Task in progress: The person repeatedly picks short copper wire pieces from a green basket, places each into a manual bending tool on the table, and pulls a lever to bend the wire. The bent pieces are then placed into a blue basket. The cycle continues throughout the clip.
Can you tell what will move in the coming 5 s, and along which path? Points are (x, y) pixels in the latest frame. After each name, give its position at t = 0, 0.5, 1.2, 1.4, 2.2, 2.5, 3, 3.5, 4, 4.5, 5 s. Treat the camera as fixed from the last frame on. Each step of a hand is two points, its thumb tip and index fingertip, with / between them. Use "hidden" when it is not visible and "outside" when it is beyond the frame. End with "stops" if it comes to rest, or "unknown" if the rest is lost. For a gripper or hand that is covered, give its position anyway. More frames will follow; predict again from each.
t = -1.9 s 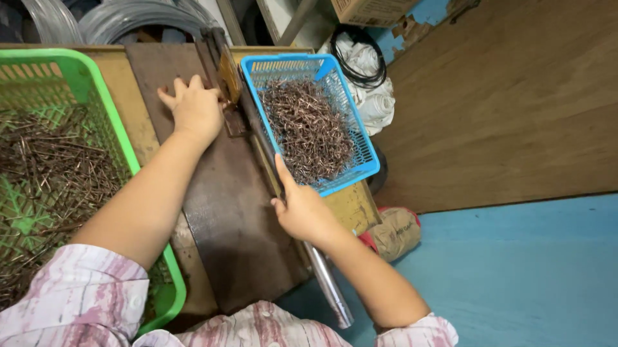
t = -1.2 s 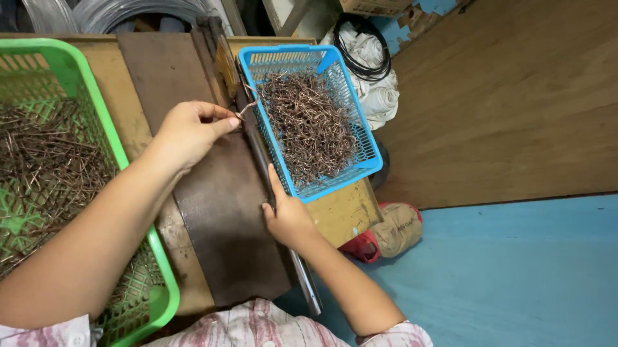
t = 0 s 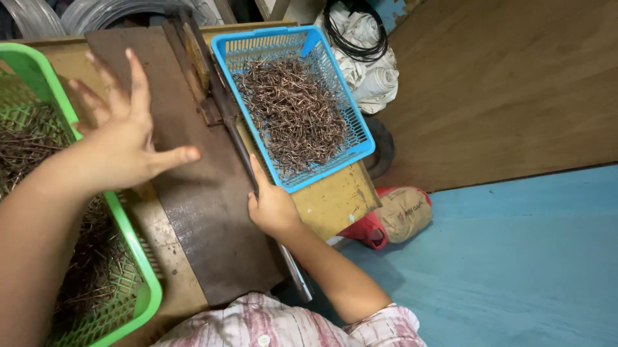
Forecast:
metal bending lever: (247, 162) (247, 166) (260, 150) (261, 147) (255, 148) (256, 150) (252, 152) (256, 154) (254, 153) (248, 159) (247, 162)
short copper wire piece: hidden hidden hidden hidden hidden hidden (35, 159) (63, 162) (48, 172) (109, 134) (181, 93)
left hand: (201, 156)/(130, 53) (141, 200)/(131, 171) (127, 213)/(55, 168) (135, 226)/(78, 173) (78, 222)/(53, 178) (12, 173)/(39, 175) outside/(36, 148) (31, 176)/(37, 155) (38, 174)/(34, 161) (90, 166)/(90, 151) (157, 101)/(160, 103)
right hand: (252, 195)/(255, 155) (251, 195)/(255, 153) (268, 185)/(269, 143) (267, 182)/(268, 141) (262, 182)/(263, 143) (262, 184)/(263, 145) (258, 187)/(259, 148) (258, 187)/(260, 148) (260, 188)/(261, 149) (252, 197)/(251, 152) (249, 196)/(245, 141)

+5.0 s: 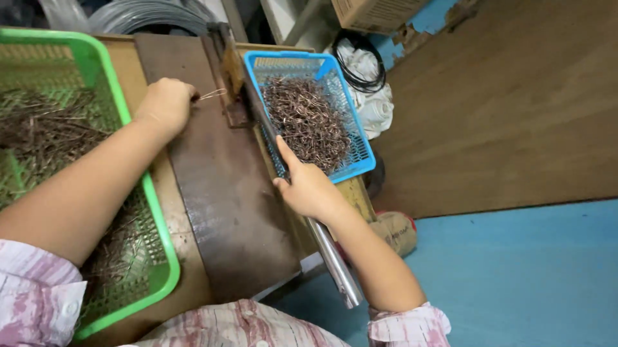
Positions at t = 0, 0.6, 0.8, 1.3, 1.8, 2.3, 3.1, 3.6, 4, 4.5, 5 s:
metal bending lever: (276, 156) (282, 158) (279, 160) (273, 162) (272, 162) (271, 162) (273, 167) (274, 167) (269, 165) stops
short copper wire piece: (210, 94) (224, 93) (226, 93) (235, 91) (236, 92) (234, 92) (234, 93) (234, 93) hidden hidden hidden
left hand: (189, 98)/(191, 101) (211, 97)/(220, 92) (215, 97)/(223, 88) (222, 96)/(228, 88) (221, 98)/(227, 89) (219, 93)/(226, 87) (318, 161)/(317, 136) (318, 160)/(315, 135) (316, 161)/(315, 138) (316, 164)/(312, 141) (312, 164)/(311, 142)
right hand: (275, 186)/(276, 138) (280, 189)/(280, 143) (275, 192)/(277, 147) (271, 195)/(274, 152) (272, 196)/(273, 154) (271, 196)/(272, 155) (270, 192)/(282, 190) (269, 190)/(281, 184) (272, 187)/(280, 191) stops

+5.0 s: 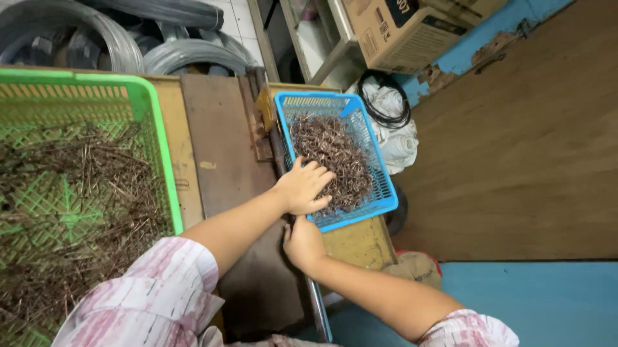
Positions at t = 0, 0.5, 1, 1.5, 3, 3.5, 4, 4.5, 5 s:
metal bending lever: (287, 199) (286, 198) (287, 198) (291, 197) (289, 196) (291, 198) (300, 191) (290, 200) (289, 200)
short copper wire piece: hidden hidden hidden hidden (259, 131) (258, 134) (260, 156) (290, 160) (290, 152)
left hand: (331, 200)/(331, 177) (330, 201)/(329, 179) (331, 200)/(330, 178) (276, 149)/(267, 127) (251, 133)/(250, 130) (249, 137)/(249, 134) (245, 160)/(242, 159) (273, 171)/(274, 164) (271, 168)/(271, 160)
right hand: (287, 223)/(295, 227) (287, 223)/(294, 227) (281, 220)/(294, 223) (290, 221)/(296, 208) (286, 234)/(293, 194) (287, 235)/(294, 193) (298, 228)/(303, 182) (286, 235)/(296, 198) (285, 234)/(295, 197)

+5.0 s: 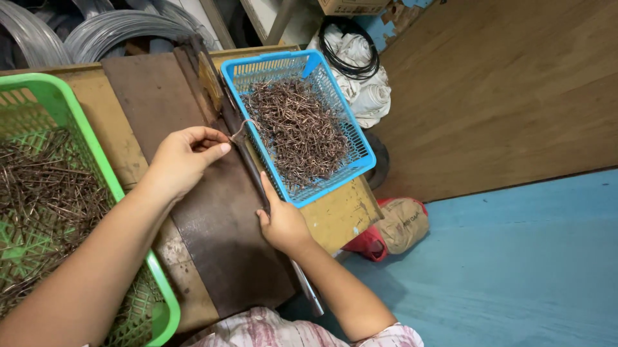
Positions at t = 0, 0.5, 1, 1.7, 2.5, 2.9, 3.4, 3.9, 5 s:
metal bending lever: (257, 177) (257, 177) (256, 177) (253, 173) (250, 176) (251, 172) (260, 161) stops
short copper wire piece: (242, 126) (237, 127) (240, 123) (181, 160) hidden hidden hidden hidden hidden
left hand: (228, 147)/(226, 138) (227, 145)/(228, 137) (226, 143)/(225, 135) (184, 166)/(177, 170) (210, 182)/(215, 161) (107, 203)/(74, 170) (85, 207)/(19, 175) (101, 237)/(83, 203) (16, 215)/outside
right hand: (260, 214)/(263, 172) (260, 213)/(263, 172) (260, 214)/(263, 172) (257, 209)/(262, 169) (251, 213)/(255, 172) (253, 211)/(258, 169) (262, 193)/(264, 153) (262, 192)/(264, 152) (258, 196)/(262, 156)

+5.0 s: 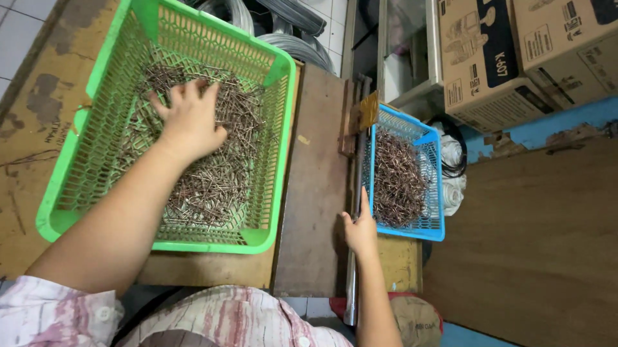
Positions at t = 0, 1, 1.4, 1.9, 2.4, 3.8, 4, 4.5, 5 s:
short copper wire piece: hidden (230, 96) (235, 110) (246, 101) (250, 121) (332, 129) (333, 131) (343, 134) (343, 133)
left hand: (220, 130)/(214, 88) (209, 98)/(210, 94) (228, 116)/(234, 102) (233, 111)/(243, 107) (241, 120)/(245, 113) (317, 132)/(321, 131) (326, 131)/(329, 129) (332, 134)/(337, 131) (334, 132)/(340, 127)
right hand: (343, 215)/(363, 188) (345, 218)/(364, 191) (343, 220)/(363, 192) (344, 220)/(364, 192) (344, 220)/(364, 190) (356, 224)/(372, 191) (354, 223)/(370, 191) (351, 225)/(368, 194) (346, 224)/(362, 195)

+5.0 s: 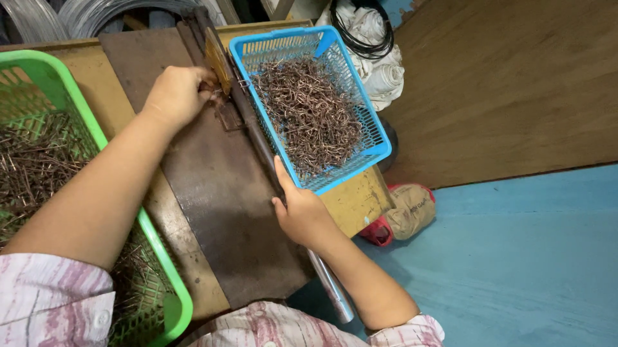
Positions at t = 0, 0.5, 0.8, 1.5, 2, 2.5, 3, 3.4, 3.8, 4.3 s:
short copper wire piece: (222, 88) (216, 92) (216, 92) hidden hidden hidden (216, 94) (216, 95) (215, 94) (224, 109)
left hand: (210, 94)/(214, 83) (327, 158)/(318, 123) (327, 158)/(316, 126) (326, 161)/(321, 131) (323, 161)/(320, 131) (324, 165)/(320, 132) (210, 90)/(194, 89) (209, 96)/(204, 94) (207, 95)/(205, 91) (213, 112)/(213, 107)
right hand: (275, 202)/(276, 158) (271, 194)/(284, 192) (270, 210)/(285, 186) (274, 195)/(288, 196) (276, 193)/(290, 199) (277, 195)/(288, 199) (268, 204)/(273, 162) (271, 207)/(271, 164) (275, 210)/(270, 163) (275, 208)/(271, 149)

